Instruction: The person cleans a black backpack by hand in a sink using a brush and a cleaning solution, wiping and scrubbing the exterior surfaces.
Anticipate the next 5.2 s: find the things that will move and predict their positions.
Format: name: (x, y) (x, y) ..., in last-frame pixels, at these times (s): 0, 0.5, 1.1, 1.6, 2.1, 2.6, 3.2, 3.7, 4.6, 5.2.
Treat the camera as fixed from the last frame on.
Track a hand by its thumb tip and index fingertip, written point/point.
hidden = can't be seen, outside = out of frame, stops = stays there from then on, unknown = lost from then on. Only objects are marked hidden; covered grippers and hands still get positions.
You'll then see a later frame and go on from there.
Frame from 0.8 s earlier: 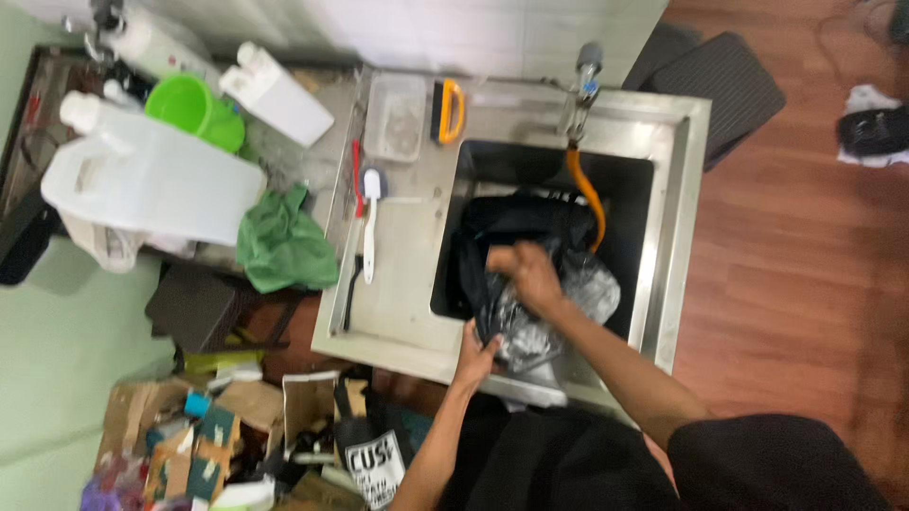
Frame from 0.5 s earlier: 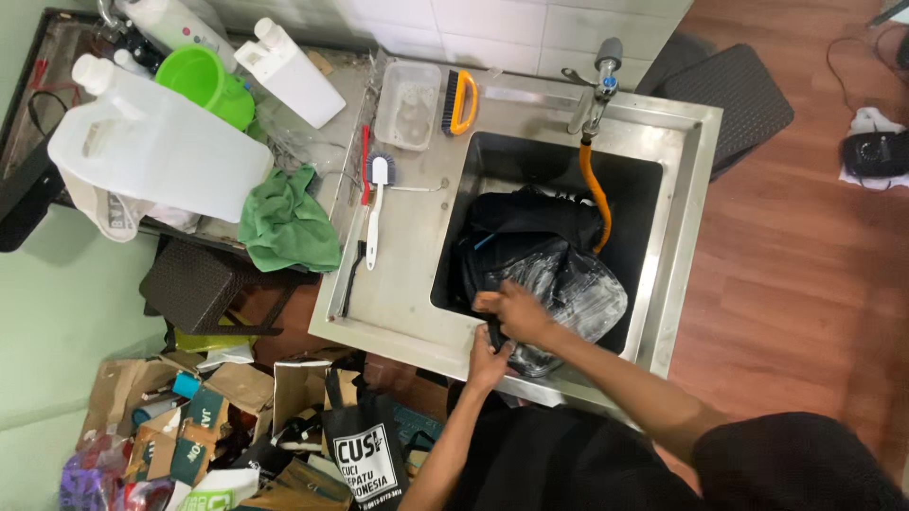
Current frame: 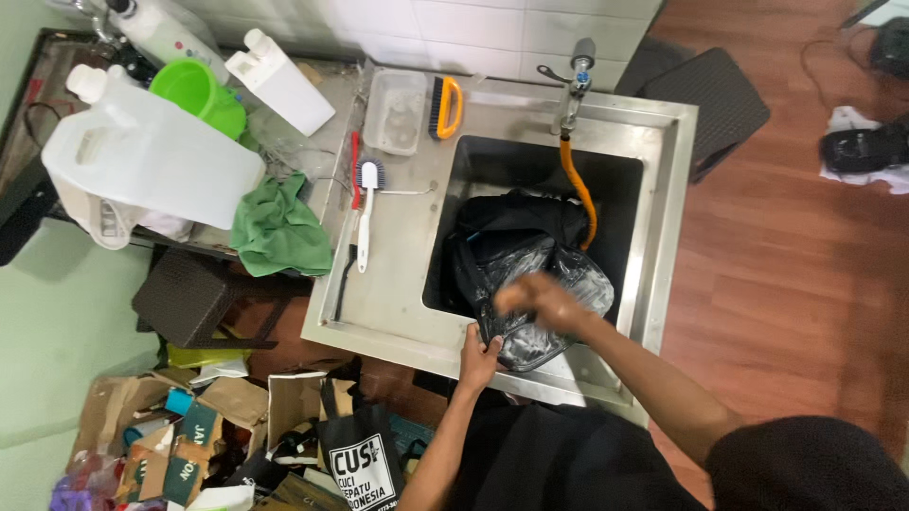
black backpack: (528, 273) (527, 274) (523, 273) (527, 274) (527, 267) (516, 270) (505, 251) (501, 245) stops
wooden scrub brush: (510, 298) (564, 265) (565, 257) (546, 304) (516, 257) (532, 248) (561, 302) (568, 323) (582, 366) (582, 366)
left hand: (499, 331)/(489, 322) (503, 329)/(494, 319) (506, 334)/(498, 322) (502, 336)/(497, 326) (496, 332)/(488, 321) (479, 324)/(474, 311) (448, 287)/(447, 280) (455, 274)/(449, 267) (453, 280)/(453, 282) (460, 282)/(456, 284)
right hand: (529, 313)/(514, 299) (570, 282)/(568, 282) (564, 281)/(555, 258) (547, 315)/(538, 305) (513, 275)/(509, 254) (527, 268)/(526, 251) (558, 332)/(564, 308) (568, 342)/(580, 305) (589, 197)/(597, 184) (582, 248)/(587, 245)

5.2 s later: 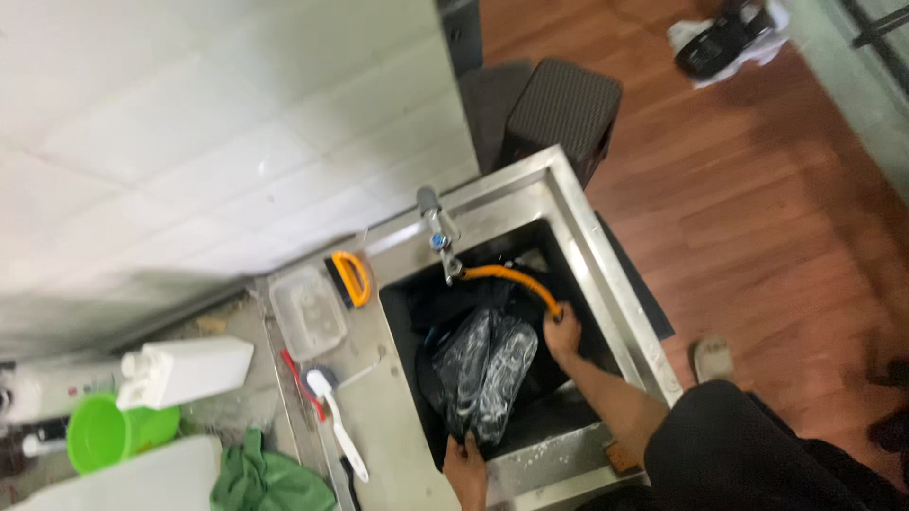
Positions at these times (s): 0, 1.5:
orange faucet hose: (517, 277) (503, 292)
left hand: (465, 432)/(464, 432) (487, 433)/(478, 417)
right hand: (549, 316)/(551, 310) (527, 378)/(538, 346)

